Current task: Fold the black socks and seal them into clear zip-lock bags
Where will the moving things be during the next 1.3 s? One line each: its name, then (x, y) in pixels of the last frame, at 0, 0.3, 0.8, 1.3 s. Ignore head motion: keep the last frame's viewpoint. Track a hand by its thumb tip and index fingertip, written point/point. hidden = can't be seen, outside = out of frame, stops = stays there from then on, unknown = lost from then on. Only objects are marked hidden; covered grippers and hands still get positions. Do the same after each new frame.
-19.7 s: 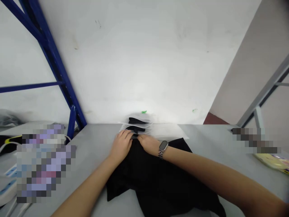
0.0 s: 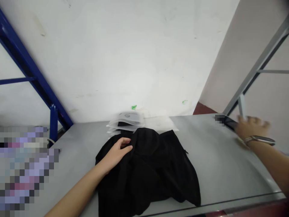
right hand: (238, 121)/(234, 117) (166, 136)/(158, 134) (129, 169)/(127, 167) (152, 143)/(146, 141)

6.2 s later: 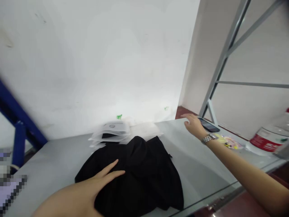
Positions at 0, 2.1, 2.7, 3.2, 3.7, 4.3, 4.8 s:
black fabric garment: (133, 176) (128, 182) (124, 186) (133, 180) (130, 179) stops
left hand: (99, 209)/(112, 175) (110, 153)/(111, 147) (94, 158)/(90, 157) (97, 151)/(96, 147) (119, 183)/(120, 166) outside/(141, 187) (119, 191)/(122, 184)
right hand: (187, 122)/(182, 116) (121, 164)/(117, 144) (148, 156)/(148, 151) (156, 132)/(155, 129) (168, 161)/(162, 141) (174, 175)/(163, 169) (152, 196)/(150, 192)

